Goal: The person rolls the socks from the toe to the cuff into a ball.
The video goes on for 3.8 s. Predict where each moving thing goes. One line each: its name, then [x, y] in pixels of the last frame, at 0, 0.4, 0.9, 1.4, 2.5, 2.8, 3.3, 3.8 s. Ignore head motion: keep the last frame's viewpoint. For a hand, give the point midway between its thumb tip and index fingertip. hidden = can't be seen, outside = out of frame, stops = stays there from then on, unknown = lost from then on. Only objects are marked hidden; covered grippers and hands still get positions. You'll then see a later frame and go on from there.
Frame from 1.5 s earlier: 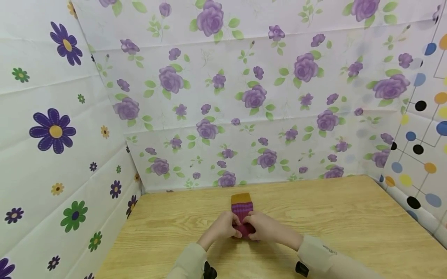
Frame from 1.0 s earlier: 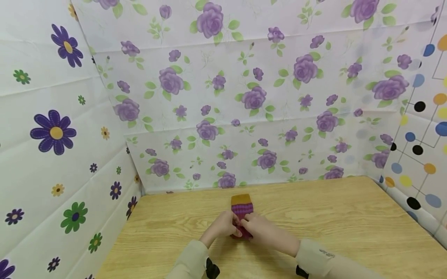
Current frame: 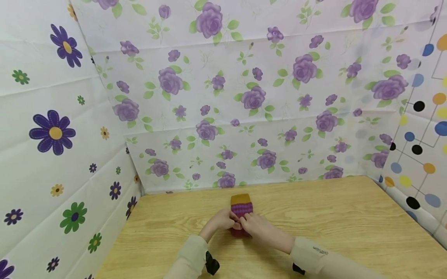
right hand: [244, 228] [244, 225] [243, 224] [242, 222] [245, 222] [243, 218] [247, 218] [248, 216]

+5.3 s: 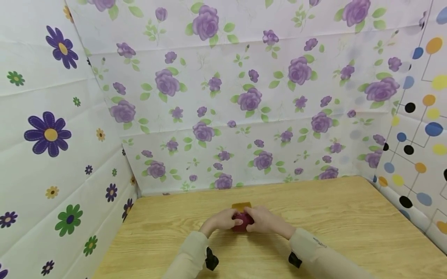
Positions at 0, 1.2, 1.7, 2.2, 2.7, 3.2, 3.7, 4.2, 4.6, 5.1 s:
left hand: [239, 218] [237, 214] [238, 212] [237, 211] [235, 207] [240, 206] [240, 218] [238, 219] [240, 213] [239, 203]
right hand: [242, 219] [242, 213] [246, 206] [245, 214] [244, 211] [245, 215] [246, 217] [240, 218] [244, 215] [240, 205]

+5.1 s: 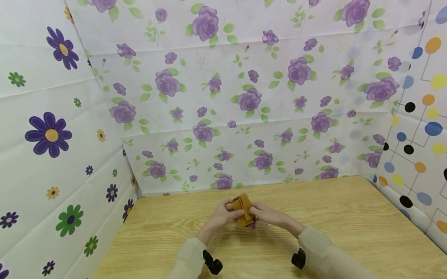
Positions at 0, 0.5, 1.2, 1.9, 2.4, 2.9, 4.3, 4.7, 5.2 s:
pair of purple and mustard socks: [244, 211] [242, 212] [243, 206] [240, 206] [248, 216] [253, 214] [236, 197] [236, 191] [245, 190]
left hand: [239, 203] [241, 204] [242, 201] [239, 202] [245, 215] [248, 210] [230, 191] [228, 185] [236, 185]
right hand: [241, 205] [243, 205] [246, 204] [244, 195] [245, 200] [247, 203] [252, 197] [244, 205] [251, 193]

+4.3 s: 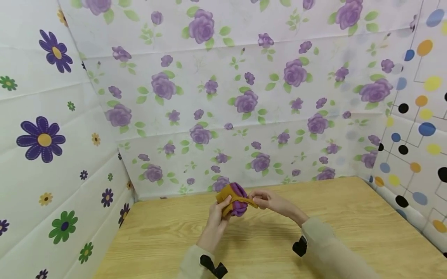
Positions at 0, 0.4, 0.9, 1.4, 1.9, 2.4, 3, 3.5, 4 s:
pair of purple and mustard socks: [234, 200] [233, 194] [242, 192] [246, 195] [246, 201] [246, 202] [241, 197] [238, 196] [235, 196]
left hand: [228, 193] [225, 188] [233, 188] [238, 191] [245, 198] [247, 196] [240, 194] [238, 187] [236, 192]
right hand: [250, 200] [242, 207] [249, 195] [252, 190] [252, 193] [248, 192] [248, 190] [244, 191] [245, 197]

